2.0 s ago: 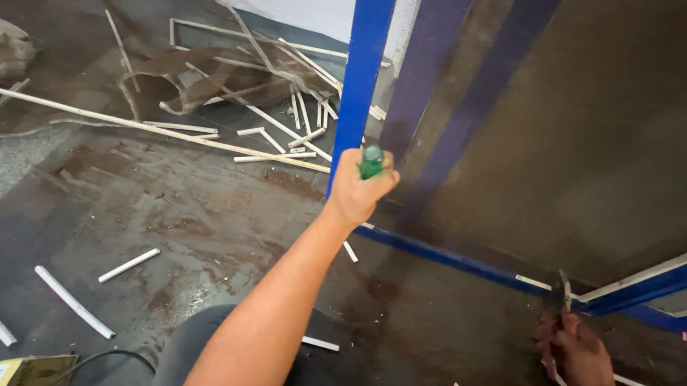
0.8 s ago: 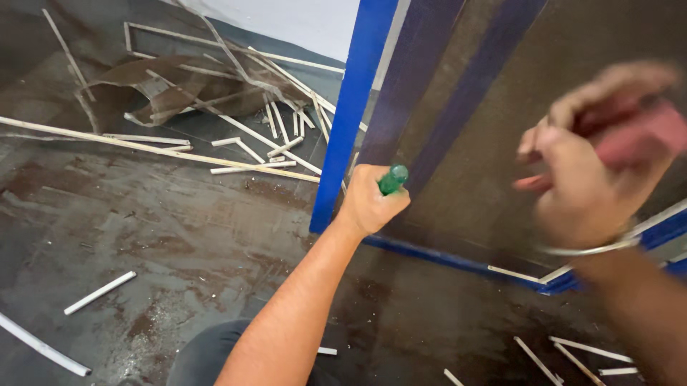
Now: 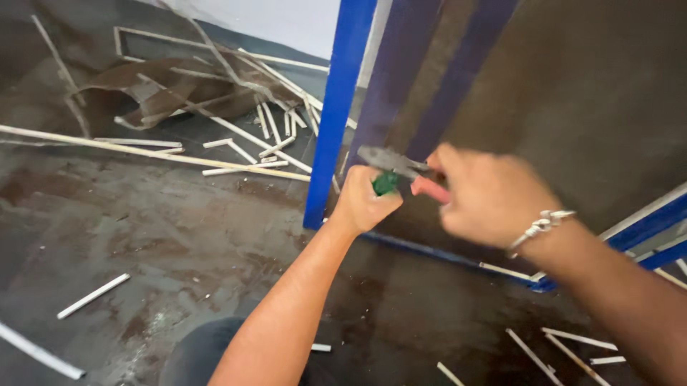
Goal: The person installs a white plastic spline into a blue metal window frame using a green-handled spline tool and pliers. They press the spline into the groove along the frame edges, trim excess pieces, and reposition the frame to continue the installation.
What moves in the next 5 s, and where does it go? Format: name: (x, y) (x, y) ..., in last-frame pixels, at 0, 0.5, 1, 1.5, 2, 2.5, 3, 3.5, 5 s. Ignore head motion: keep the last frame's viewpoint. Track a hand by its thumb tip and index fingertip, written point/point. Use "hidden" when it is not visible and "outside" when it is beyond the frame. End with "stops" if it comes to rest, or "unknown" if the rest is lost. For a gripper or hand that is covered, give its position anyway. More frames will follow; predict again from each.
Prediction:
green-handled screwdriver with yellow shaft: (384, 184) (370, 196) (372, 181) (375, 176) (378, 172) (378, 189) (371, 225) (388, 168) (378, 166)
red-handled pliers: (416, 179) (420, 304) (413, 311) stops
left hand: (395, 194)/(394, 190) (317, 225)/(294, 220) (331, 236)/(317, 220) (333, 232)/(317, 219) (331, 232)/(319, 225) (332, 236)/(316, 228) (333, 236)/(320, 220) (332, 233)/(316, 214) (387, 273)/(380, 256)
right hand: (425, 184)/(440, 161) (417, 307)/(426, 287) (374, 142)/(384, 124) (380, 129)/(393, 121) (389, 121)/(402, 111) (385, 146)/(402, 136) (379, 215)/(399, 205) (402, 112)/(414, 105) (389, 111)/(404, 103)

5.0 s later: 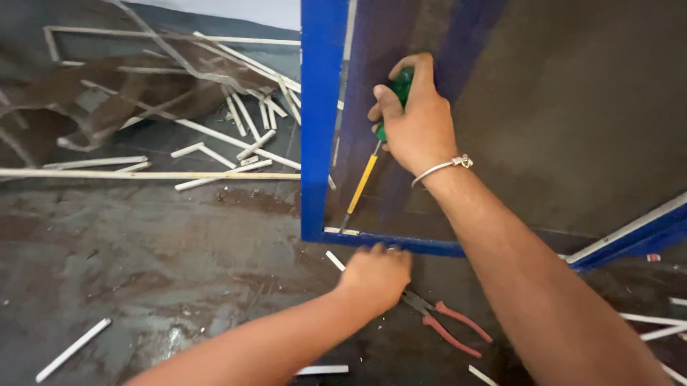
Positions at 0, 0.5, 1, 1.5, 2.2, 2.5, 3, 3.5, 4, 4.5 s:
green-handled screwdriver with yellow shaft: (375, 155) (377, 155) (371, 196) (370, 250) (385, 186) (390, 262) (400, 321) (430, 258) (408, 287) (404, 309)
left hand: (399, 275)/(390, 256) (422, 246)/(412, 236) (425, 243)/(418, 230) (425, 249)/(420, 236) (451, 218)/(452, 201) (444, 210)/(448, 198) (447, 213)/(450, 198) (409, 286)/(408, 265) (329, 184)/(323, 183) (327, 185)/(324, 190)
right hand: (380, 92)/(398, 78) (382, 90)/(400, 77) (386, 154)/(402, 142) (391, 276)/(406, 258) (402, 147)/(413, 138) (409, 304)/(407, 270) (422, 334)/(407, 313) (464, 291)/(451, 254) (436, 324)/(420, 291) (411, 336)/(406, 307)

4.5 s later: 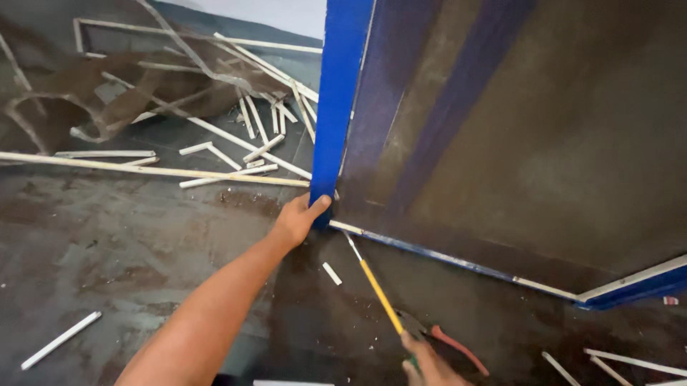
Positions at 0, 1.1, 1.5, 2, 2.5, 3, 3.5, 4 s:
green-handled screwdriver with yellow shaft: (399, 329) (401, 193) (417, 323) (398, 333) (387, 292) (371, 325) (359, 328) (355, 341)
right hand: (404, 357)/(401, 327) (403, 199)/(411, 204) (421, 343)/(423, 317) (410, 365)/(410, 343) (404, 339)/(405, 323) (375, 347)/(366, 345) (378, 353)/(354, 352) (351, 349)/(343, 353)

